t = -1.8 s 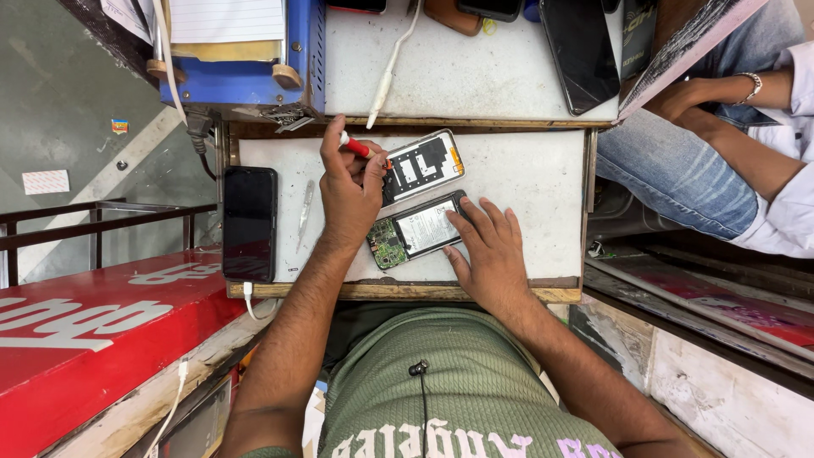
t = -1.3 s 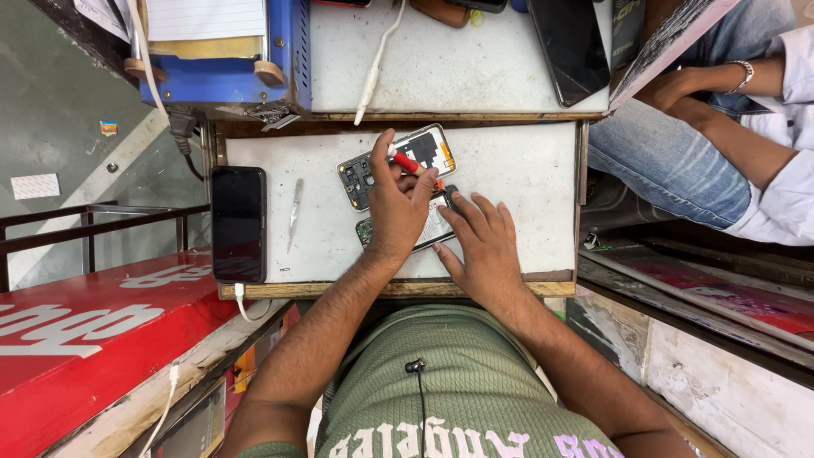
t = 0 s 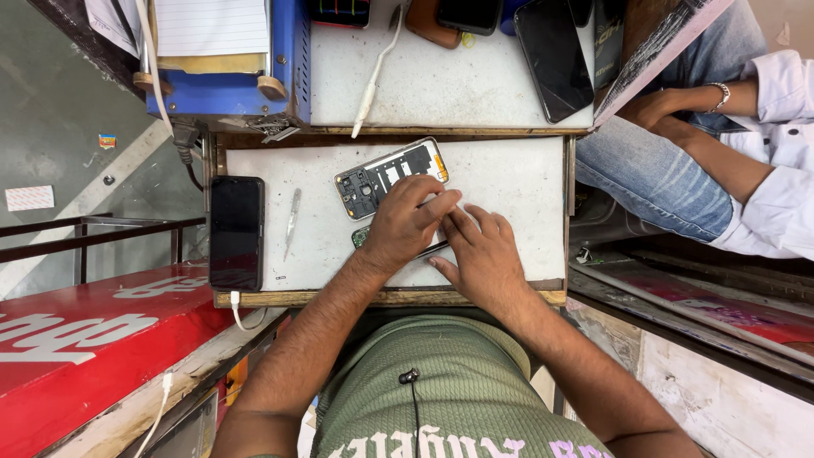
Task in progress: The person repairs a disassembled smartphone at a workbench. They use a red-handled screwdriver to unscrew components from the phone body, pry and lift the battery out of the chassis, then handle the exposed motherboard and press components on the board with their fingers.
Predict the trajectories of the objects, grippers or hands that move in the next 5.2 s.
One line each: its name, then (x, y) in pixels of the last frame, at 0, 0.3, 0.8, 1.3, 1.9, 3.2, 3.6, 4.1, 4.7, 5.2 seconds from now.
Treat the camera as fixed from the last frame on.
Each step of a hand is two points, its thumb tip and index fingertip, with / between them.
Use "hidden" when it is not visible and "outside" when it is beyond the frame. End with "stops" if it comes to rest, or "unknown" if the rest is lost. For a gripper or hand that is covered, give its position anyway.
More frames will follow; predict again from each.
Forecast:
red-handled screwdriver: hidden hidden hidden (416, 185) (428, 195) (442, 250) (448, 266) (427, 237) (432, 238) (423, 212)
opened phone body with battery and green motherboard: (407, 232) (407, 232) (407, 232) (410, 232) (411, 233) (418, 233) (420, 245) (422, 247) (415, 251) (414, 241)
left hand: (448, 200)/(464, 186) (450, 196)/(464, 174) (448, 207)/(464, 184) (431, 188)/(412, 154) (443, 198)/(432, 174) (443, 264)/(437, 236) (449, 271)/(443, 244) (445, 240)/(442, 219) (451, 242)/(446, 227) (442, 221)/(437, 195)
right hand: (433, 264)/(447, 217) (440, 262)/(446, 213) (452, 221)/(453, 201) (460, 256)/(449, 195) (462, 253)/(452, 199) (467, 221)/(459, 213) (469, 228)/(455, 223) (459, 239)/(446, 225) (462, 242)/(460, 226) (458, 234)/(447, 220)

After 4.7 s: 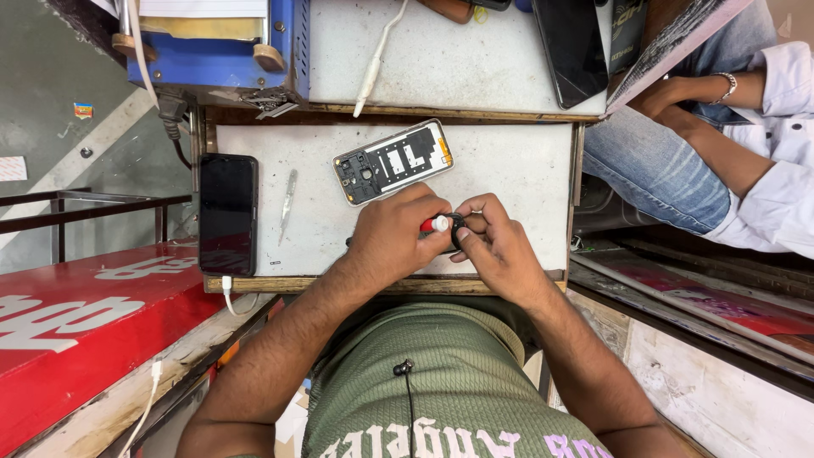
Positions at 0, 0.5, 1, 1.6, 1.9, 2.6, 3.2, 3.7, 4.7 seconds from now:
red-handled screwdriver: (431, 225) (422, 198) (384, 194) (432, 178) (428, 182) (434, 190) hidden hidden hidden
left hand: (450, 230)/(445, 214) (442, 208)/(436, 181) (395, 195)/(387, 177) (444, 179)/(435, 151) (443, 183)/(433, 160) (445, 192)/(436, 176) (446, 187)/(458, 180) (452, 190)/(477, 167) (436, 192)/(479, 161)
right hand: (461, 230)/(459, 213) (456, 221)/(445, 206) (462, 241)/(468, 203) (455, 232)/(455, 201) (455, 233)/(455, 203) (455, 235)/(457, 205) (457, 230)/(456, 201) (459, 227)/(458, 200) (458, 183)/(483, 116)

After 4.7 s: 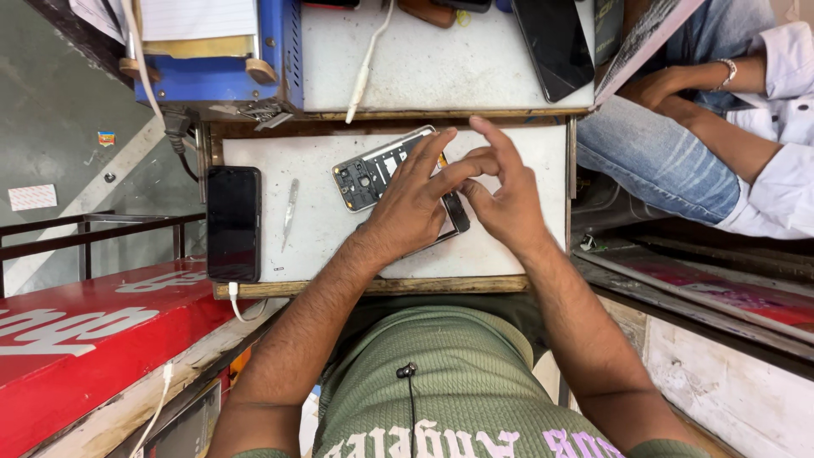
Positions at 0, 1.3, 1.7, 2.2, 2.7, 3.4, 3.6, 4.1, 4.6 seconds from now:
red-handled screwdriver: hidden hidden hidden hidden hidden hidden hidden (368, 142) (403, 197)
left hand: (437, 195)/(476, 161) (451, 206)/(483, 162) (449, 206)/(480, 170) (450, 208)/(478, 175) (452, 211)/(479, 176) (452, 203)/(477, 175) (451, 196)/(469, 169) (385, 145)/(349, 101) (417, 206)/(390, 164)
right hand: (457, 184)/(476, 117) (456, 188)/(466, 125) (457, 187)/(461, 126) (456, 187)/(459, 136) (458, 190)/(464, 140) (456, 193)/(458, 140) (458, 195)/(466, 135) (485, 208)/(481, 193) (464, 231)/(460, 210)

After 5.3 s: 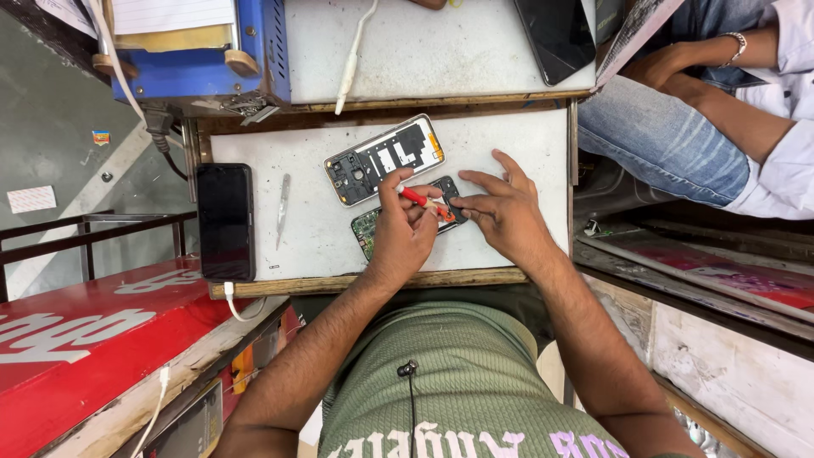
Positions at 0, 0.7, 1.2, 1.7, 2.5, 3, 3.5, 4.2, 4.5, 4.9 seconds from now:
red-handled screwdriver: (418, 198) (418, 203) (422, 204) (422, 203) (469, 226) stops
left hand: (431, 210)/(411, 173) (434, 212)/(409, 176) (440, 211)/(413, 175) (441, 211)/(414, 175) (463, 235)/(503, 222) (466, 230)/(504, 214) (472, 236)/(507, 213) (471, 232)/(502, 218) stops
right hand: (464, 218)/(453, 205) (463, 219)/(455, 207) (463, 219)/(454, 206) (463, 220)/(454, 207) (497, 204)/(496, 175) (493, 232)/(527, 178) (487, 222)/(511, 174) (490, 227)/(504, 173) (478, 233)/(492, 170) (485, 225)/(496, 171)

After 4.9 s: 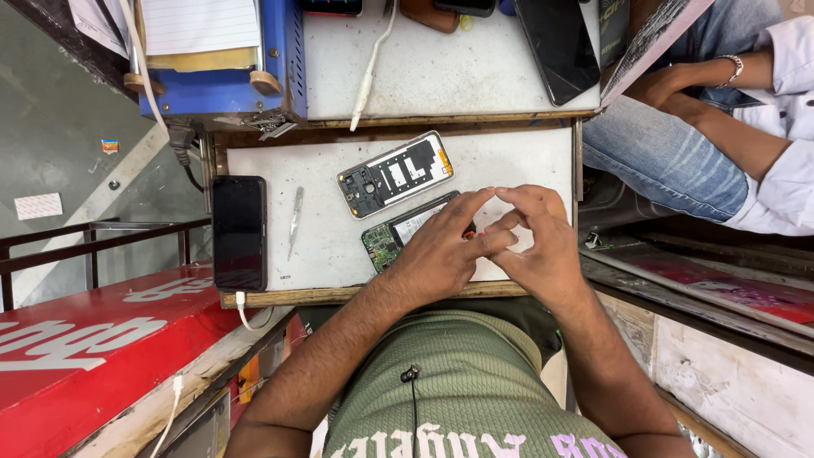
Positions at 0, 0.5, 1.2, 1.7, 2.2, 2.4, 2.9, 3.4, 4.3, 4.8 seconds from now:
red-handled screwdriver: (469, 235) (470, 235) (406, 201) (359, 176) (359, 179) (401, 184) (418, 187) (423, 190) (466, 212) (443, 194)
left hand: (472, 247)/(509, 232) (477, 249)/(511, 231) (491, 249)/(513, 233) (377, 179)/(346, 153) (381, 178)/(344, 151) (425, 186)/(391, 154) (446, 191)/(411, 154) (453, 194)/(417, 156) (466, 218)/(493, 205) (452, 202)/(445, 163)
right hand: (491, 238)/(502, 185) (495, 239)/(507, 192) (501, 246)/(514, 196) (477, 244)/(485, 196) (471, 238)/(480, 195) (471, 226)/(478, 188) (465, 228)/(472, 190) (464, 228)/(463, 210) (470, 227)/(470, 205) (473, 218)/(469, 202)

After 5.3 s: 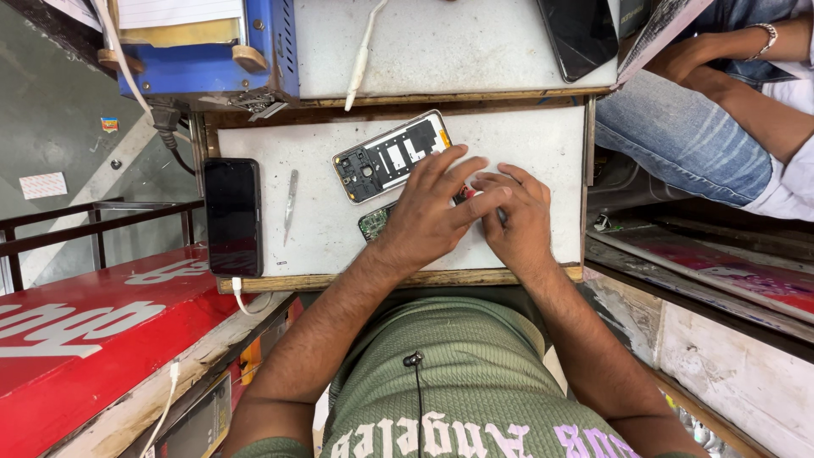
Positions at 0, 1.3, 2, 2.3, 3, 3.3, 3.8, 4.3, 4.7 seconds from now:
red-handled screwdriver: (468, 193) hidden hidden hidden (431, 167) (372, 155) (358, 153) (346, 153) (345, 153)
left hand: (468, 204)/(499, 189) (480, 197)/(509, 175) (478, 200)/(510, 188) (479, 204)/(507, 185) (448, 176)/(430, 130) (395, 147)/(360, 112) (378, 148)/(338, 112) (366, 149)/(324, 114) (362, 154)/(319, 118)

